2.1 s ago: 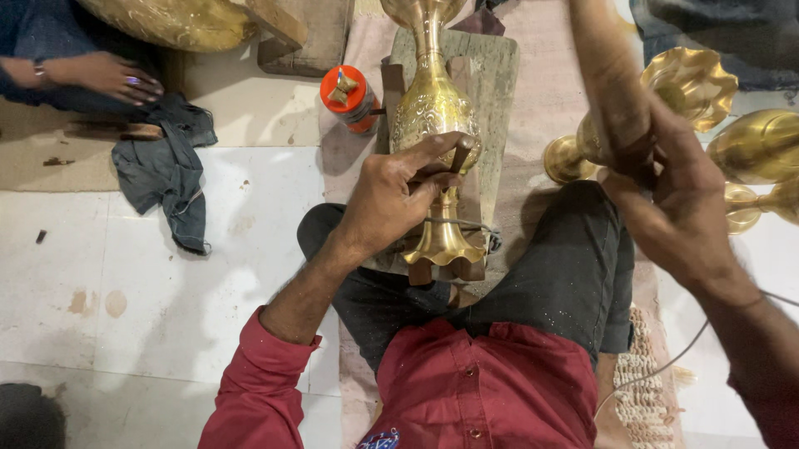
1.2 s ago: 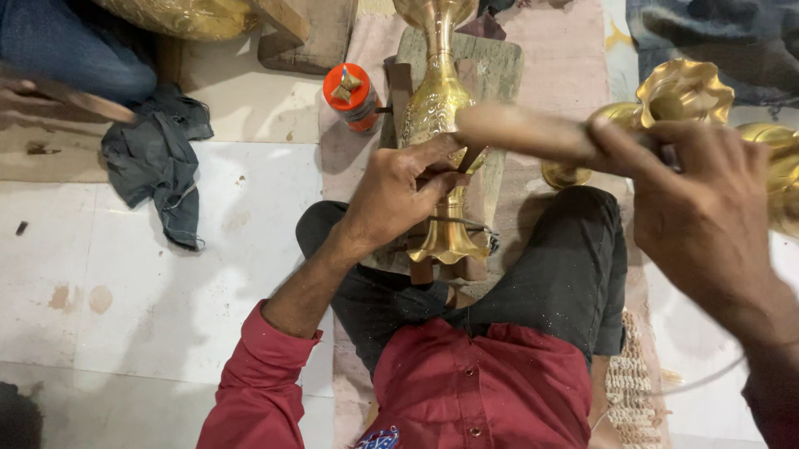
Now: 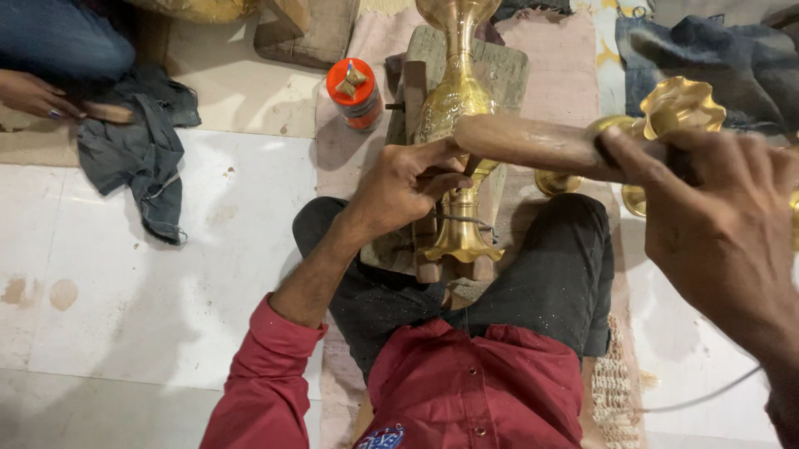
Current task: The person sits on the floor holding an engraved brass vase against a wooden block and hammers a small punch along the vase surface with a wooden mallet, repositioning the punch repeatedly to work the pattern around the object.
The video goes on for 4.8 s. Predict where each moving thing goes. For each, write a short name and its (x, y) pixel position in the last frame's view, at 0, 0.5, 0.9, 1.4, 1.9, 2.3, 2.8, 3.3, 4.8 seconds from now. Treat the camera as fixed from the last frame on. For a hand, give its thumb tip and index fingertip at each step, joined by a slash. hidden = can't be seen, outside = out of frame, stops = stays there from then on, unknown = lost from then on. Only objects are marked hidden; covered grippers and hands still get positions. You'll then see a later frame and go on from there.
wooden mallet stick: (581, 151) (568, 153) (551, 161) (538, 154) (510, 164) (530, 167) (561, 166) (572, 156) (647, 153)
small punch with red band: (471, 166) (458, 171) (447, 181) (439, 179) (436, 186) (408, 170) (480, 166) (493, 166) (497, 169)
left hand: (464, 185)/(477, 145) (455, 188)/(465, 146) (444, 189)/(452, 152) (436, 188)/(439, 161) (425, 191)/(427, 173) (413, 182)/(403, 154) (481, 190)/(487, 144) (490, 191)/(501, 145) (487, 186)/(510, 142)
right hand: (644, 186)/(621, 142) (634, 192)/(597, 138) (607, 189)/(567, 157) (617, 184)/(564, 141) (586, 193)/(528, 149) (605, 218)/(582, 163) (597, 211)/(591, 157) (612, 198)/(604, 149) (625, 216)/(645, 162)

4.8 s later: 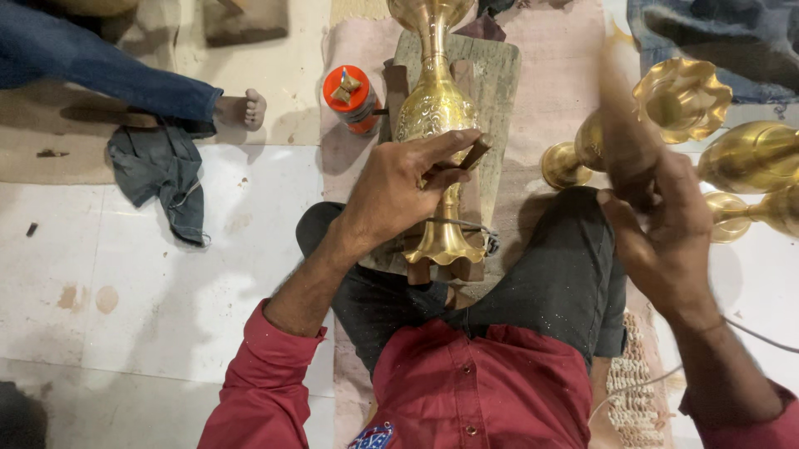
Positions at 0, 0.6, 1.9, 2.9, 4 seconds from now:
wooden mallet stick: (628, 131) (570, 147) (550, 103) (521, 132) (508, 134)
small punch with red band: (471, 158) (474, 156) (447, 158) (453, 160) (414, 160)
left hand: (463, 176)/(480, 130) (467, 177)/(482, 137) (447, 183)/(447, 142) (445, 181)/(452, 142) (423, 180)/(397, 133)
right hand: (612, 200)/(623, 140) (602, 202)/(617, 146) (580, 176)/(571, 114) (565, 170)/(566, 121) (580, 155)/(538, 124)

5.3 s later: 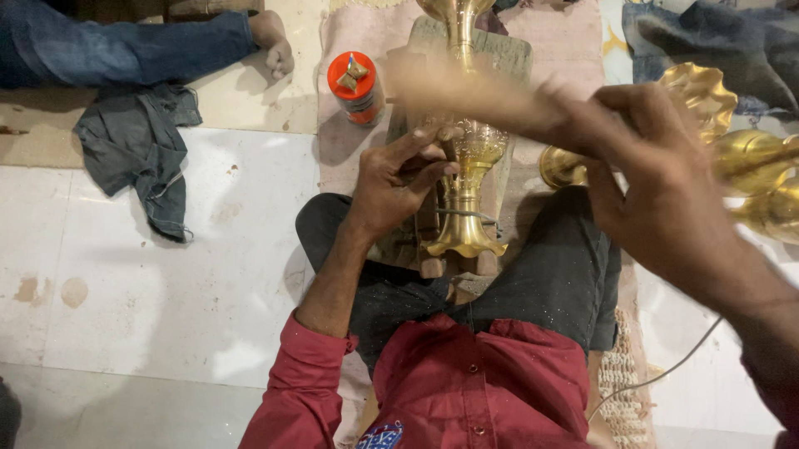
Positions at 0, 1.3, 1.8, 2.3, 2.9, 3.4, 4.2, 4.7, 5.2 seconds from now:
wooden mallet stick: (514, 106) (530, 125) (547, 171) (596, 219) (494, 254) (530, 212) (672, 131) (559, 153) (563, 138)
small punch with red band: (447, 146) (436, 151) (382, 180) (386, 229) (422, 251) (457, 269) (414, 167) (477, 151) (499, 153)
left hand: (449, 169)/(449, 128) (435, 162)/(436, 136) (384, 185)/(371, 156) (381, 216)/(386, 216) (431, 239)/(430, 234) (452, 256)/(458, 242) (419, 186)/(420, 158) (487, 165)/(481, 122) (496, 177)/(503, 129)
right hand: (577, 160)/(550, 99) (603, 166)/(573, 121) (554, 232)/(574, 181) (548, 248)/(566, 233) (513, 256)/(524, 246) (501, 250)/(507, 237) (594, 212)/(617, 178) (573, 218)/(600, 166) (603, 198)/(615, 136)

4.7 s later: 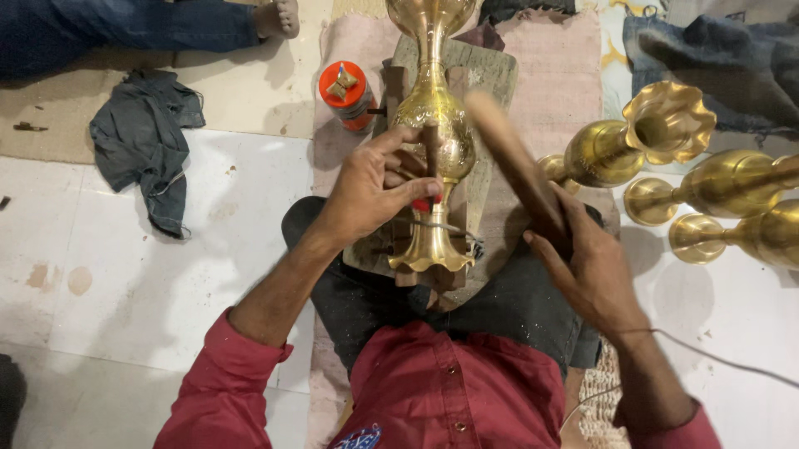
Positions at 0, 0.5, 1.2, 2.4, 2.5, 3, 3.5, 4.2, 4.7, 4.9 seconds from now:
wooden mallet stick: (522, 172) (523, 158) (539, 148) (542, 164) (600, 136) (576, 138) (541, 165) (492, 173) (494, 178) (526, 174)
small punch with red band: (432, 168) (452, 172) (456, 171) (445, 174) (443, 176) (430, 180) (421, 182) (408, 193) (405, 193) (395, 176)
left hand: (439, 183)/(437, 140) (450, 195)/(456, 148) (440, 190)/(460, 152) (436, 200)/(448, 156) (437, 200)/(447, 154) (425, 204)/(428, 155) (419, 201)/(424, 165) (405, 201)/(405, 181) (404, 206)/(406, 179) (402, 192)/(399, 162)
right hand: (533, 237)/(562, 186) (562, 219)/(571, 159) (585, 208)/(581, 141) (610, 217)/(593, 165) (610, 220)/(608, 159) (606, 220)/(598, 148) (594, 209)/(575, 138) (560, 204)/(524, 144) (585, 215)/(526, 174) (581, 241)/(571, 177)

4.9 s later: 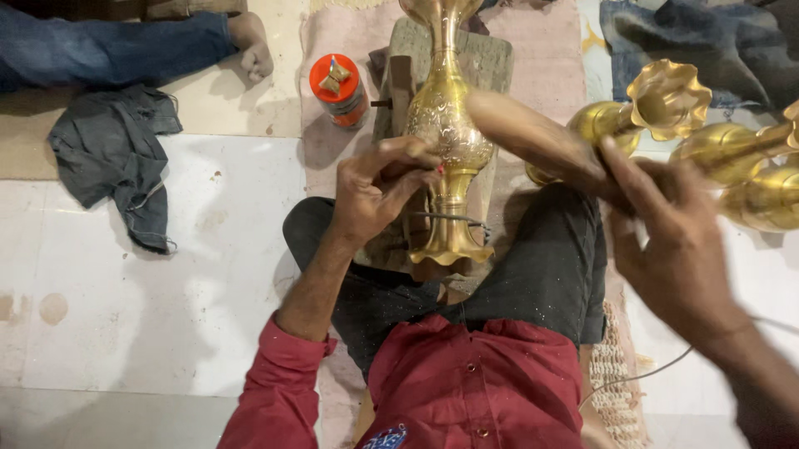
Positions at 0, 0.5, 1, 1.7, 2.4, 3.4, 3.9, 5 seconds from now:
wooden mallet stick: (556, 150) (540, 204) (573, 210) (615, 228) (566, 207) (592, 190) (615, 188) (545, 174)
small punch with red band: (424, 161) (527, 178) (526, 182) (523, 174) (518, 181) (499, 178) (490, 169) (459, 177)
left hand: (431, 177)/(430, 147) (506, 180)/(549, 162) (505, 191)/(535, 166) (506, 191)/(534, 158) (496, 189)/(534, 167) (481, 186)/(516, 162) (477, 189)/(502, 160) (452, 190)/(471, 161)
right hand: (613, 212)/(605, 149) (533, 258)/(560, 211) (542, 264)/(581, 222) (585, 261)/(614, 227) (565, 258)/(595, 217) (584, 247)/(615, 195) (604, 233)/(642, 182) (613, 215)/(593, 181)

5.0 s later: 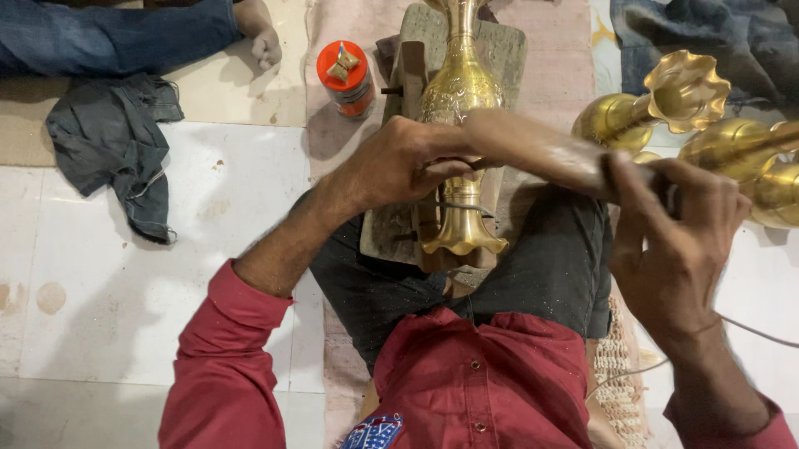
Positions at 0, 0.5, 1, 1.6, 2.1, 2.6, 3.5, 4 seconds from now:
wooden mallet stick: (568, 160) (572, 126) (560, 125) (561, 139) (581, 129) (621, 132) (615, 143) (667, 119)
small punch with red band: (479, 162) (464, 150) (447, 138) (510, 142) (524, 141) (522, 143) (527, 142) (532, 141)
left hand: (472, 175)/(492, 146) (464, 167)/(476, 135) (456, 161)/(459, 123) (502, 168)/(510, 118) (519, 170)/(531, 118) (511, 165)/(521, 133) (513, 165)/(536, 116) (517, 163)/(545, 117)
right hand: (636, 203)/(622, 166) (629, 183)/(635, 120) (624, 191)/(618, 123) (605, 195)/(604, 143) (624, 178)/(620, 122) (642, 179)/(658, 120) (643, 196)/(665, 143) (629, 196)/(679, 132)

